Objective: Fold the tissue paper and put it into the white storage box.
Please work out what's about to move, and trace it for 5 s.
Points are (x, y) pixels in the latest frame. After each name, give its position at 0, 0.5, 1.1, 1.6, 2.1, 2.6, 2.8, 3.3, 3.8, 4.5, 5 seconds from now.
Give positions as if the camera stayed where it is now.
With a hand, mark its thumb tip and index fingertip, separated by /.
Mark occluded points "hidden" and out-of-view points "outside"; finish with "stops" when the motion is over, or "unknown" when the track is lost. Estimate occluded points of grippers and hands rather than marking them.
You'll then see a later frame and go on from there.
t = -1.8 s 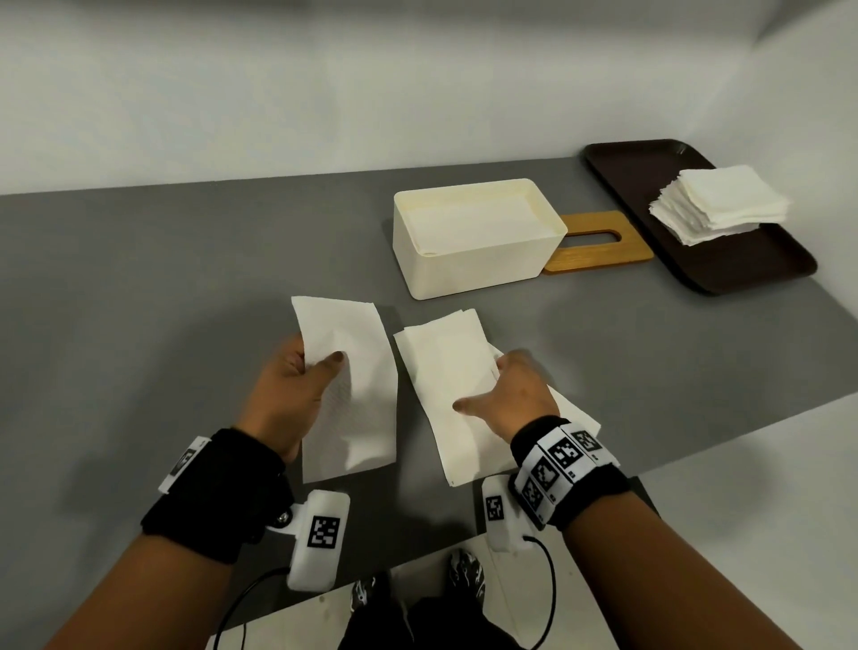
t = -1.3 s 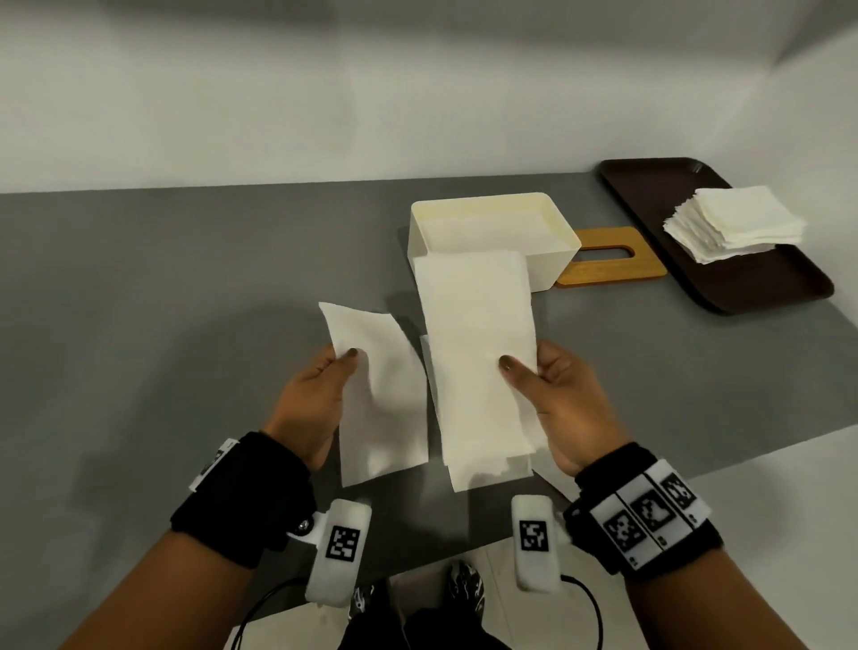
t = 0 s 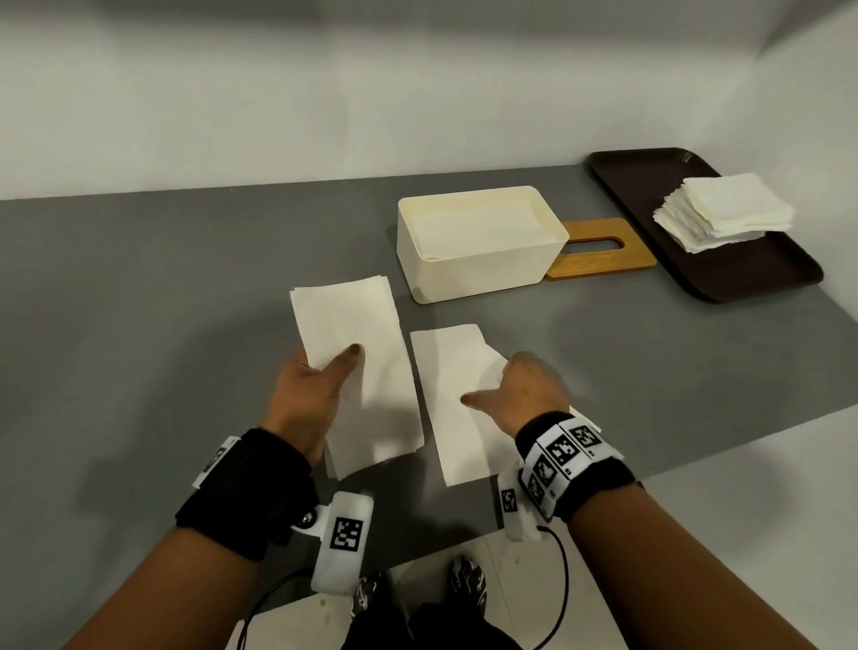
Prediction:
bundle of white folded tissues: (362, 375) (367, 376) (401, 392) (408, 392) (393, 386) (386, 384) (411, 373) (415, 375) (438, 332) (461, 368) (458, 242)
white tissue sheet: (459, 399) (475, 380) (412, 383) (408, 394) hidden hidden hidden hidden hidden hidden hidden
white tissue sheet: (560, 409) (560, 409) (560, 409) (560, 409) (505, 398) (422, 354) (406, 369) hidden hidden hidden hidden
left hand: (357, 348)/(363, 333) (351, 342)/(365, 331) (396, 362)/(425, 372) (390, 359)/(406, 360) (364, 344)/(384, 344) (364, 322)/(402, 327) (350, 315)/(402, 323) (409, 345)/(418, 334) (362, 328)/(358, 313) (423, 352)/(418, 338) (448, 221)/(424, 201)
right hand: (462, 394)/(503, 385) (482, 357)/(488, 360) (428, 363)/(421, 351) (444, 351)/(450, 360) (514, 399)/(534, 399) (451, 339)/(442, 322) (426, 348)/(420, 335) (428, 303)/(413, 324) (494, 362)/(499, 351) (513, 363)/(508, 346) (558, 229)/(563, 212)

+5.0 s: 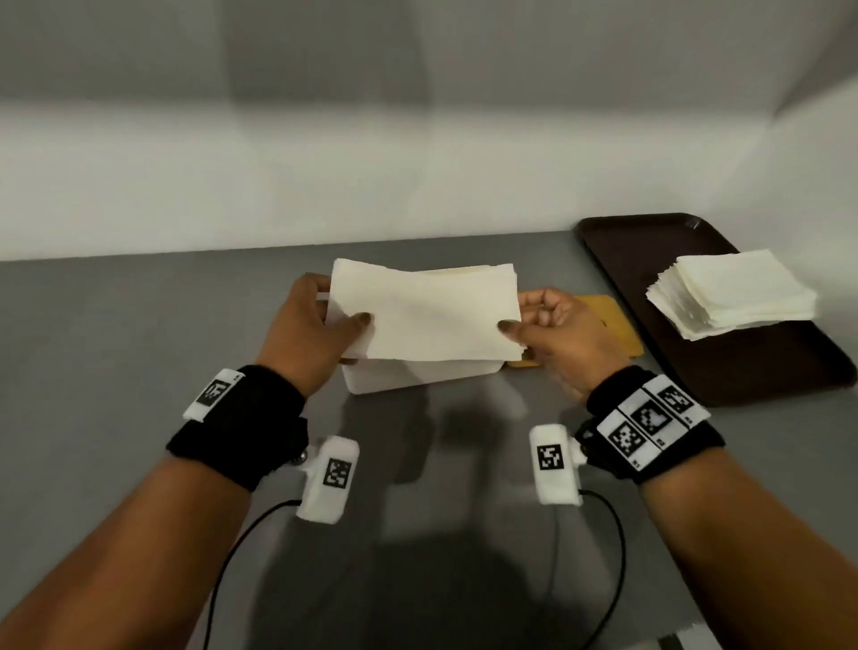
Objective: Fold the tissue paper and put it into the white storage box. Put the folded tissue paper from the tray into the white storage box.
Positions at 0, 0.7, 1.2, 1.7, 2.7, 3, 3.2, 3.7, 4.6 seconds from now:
bundle of white folded tissues: (426, 312) (408, 320) (337, 324) (337, 324) (337, 324) (337, 324) (337, 324) (337, 324) hidden
stack of white folded tissues: (741, 284) (741, 284) (741, 284) (723, 289) (675, 298) (681, 270) (686, 241) (518, 271) (403, 317)
left hand: (367, 316)/(342, 293) (386, 327)/(350, 286) (577, 266)/(555, 254) (703, 269)/(691, 285) (704, 291)/(686, 278) (726, 264)/(679, 261) (762, 241)/(721, 228) (580, 242)/(561, 240) (371, 322)/(358, 295)
right hand: (498, 328)/(506, 308) (492, 308)/(494, 288) (653, 284)/(663, 283) (809, 278)/(811, 277) (796, 262)/(798, 265) (833, 242)/(827, 233) outside (672, 244)/(661, 243) (482, 305)/(500, 265)

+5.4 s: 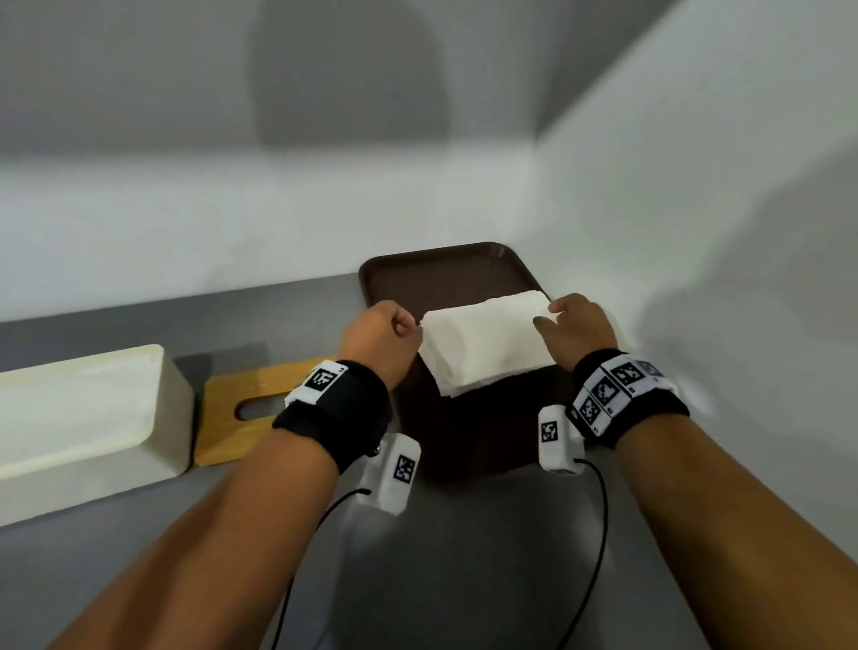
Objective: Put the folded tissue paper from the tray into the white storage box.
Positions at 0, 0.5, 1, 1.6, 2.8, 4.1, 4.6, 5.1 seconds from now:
stack of white folded tissues: (488, 339) (493, 337) (493, 334) (488, 340) (174, 347) (30, 410) (15, 423) (22, 418)
left hand: (413, 327)/(409, 330) (450, 336)/(425, 330) (447, 340)/(420, 328) (445, 345)/(416, 333) (132, 344)/(130, 314) outside outside outside
right hand: (534, 318)/(545, 310) (551, 320)/(561, 319) (555, 303)/(557, 310) (545, 324)/(555, 344) (282, 307)/(328, 266) (88, 378)/(112, 352) (69, 449)/(77, 405) (26, 422)/(66, 390)

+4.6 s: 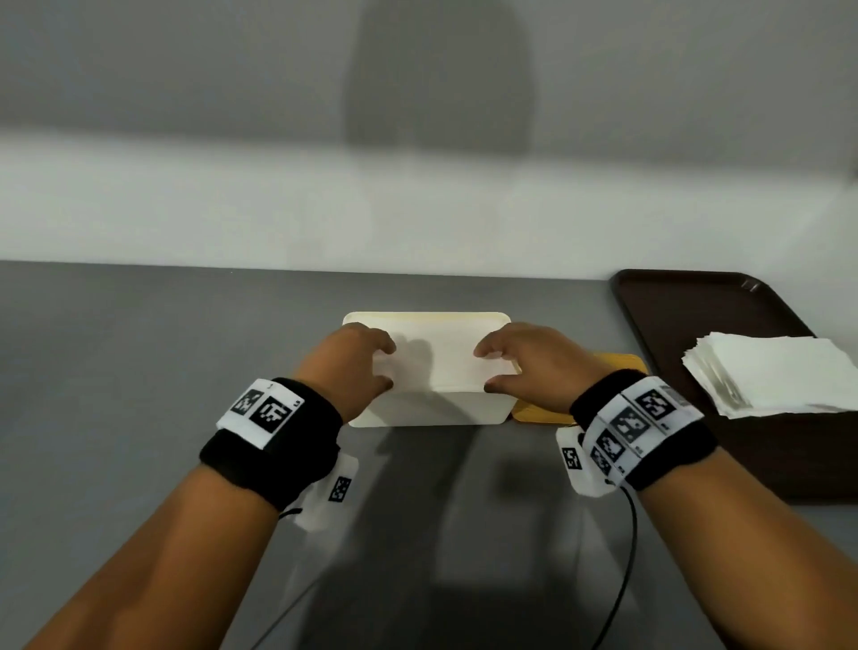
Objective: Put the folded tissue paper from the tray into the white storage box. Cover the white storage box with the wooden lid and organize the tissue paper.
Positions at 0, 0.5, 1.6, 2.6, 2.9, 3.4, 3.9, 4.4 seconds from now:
slotted wooden lid: (587, 385) (587, 385) (582, 384) (470, 336) (435, 332) (431, 352) stops
left hand: (390, 378)/(392, 346) (407, 364)/(402, 334) (489, 374)/(476, 354) (417, 321)/(403, 316) (366, 324)/(348, 314) (360, 345)/(358, 347) (361, 342)/(360, 336) (367, 342)/(329, 314)
right hand: (484, 381)/(475, 349) (452, 354)/(460, 335) (566, 422)/(566, 391) (537, 350)/(546, 353) (500, 330)/(506, 330) (492, 346)/(497, 359) (492, 339)/(506, 352) (492, 337)/(510, 327)

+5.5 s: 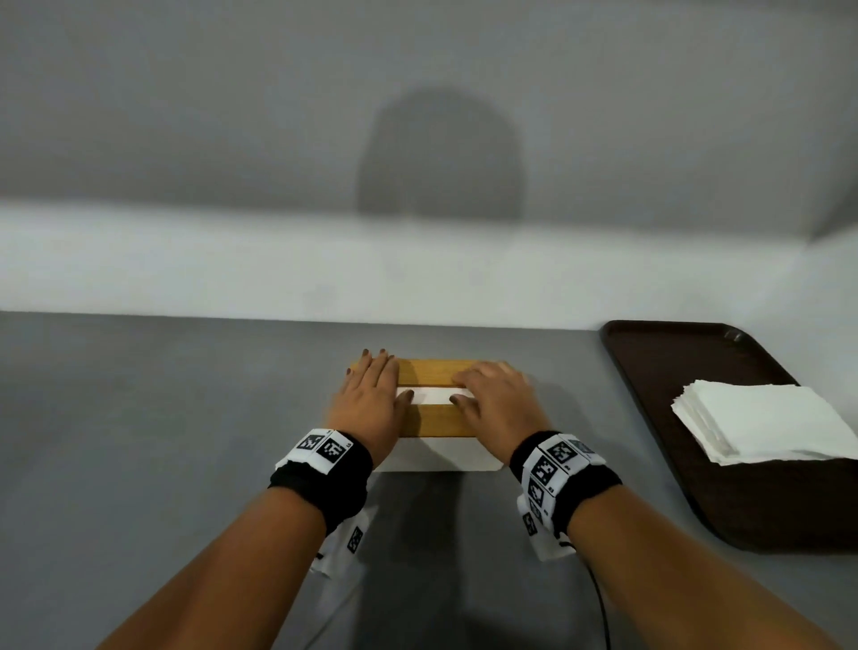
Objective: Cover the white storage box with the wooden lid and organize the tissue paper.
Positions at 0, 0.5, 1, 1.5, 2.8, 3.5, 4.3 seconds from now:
left hand: (408, 386)/(396, 355) (416, 404)/(422, 390) (427, 403)/(420, 409) (431, 405)/(429, 402) (429, 401)/(435, 394) (420, 386)/(418, 382) (404, 384)/(394, 372)
right hand: (453, 394)/(453, 380) (447, 404)/(442, 394) (443, 404)/(442, 387) (442, 403)/(438, 394) (454, 392)/(450, 399) (444, 392)/(443, 387) (460, 388)/(467, 378)

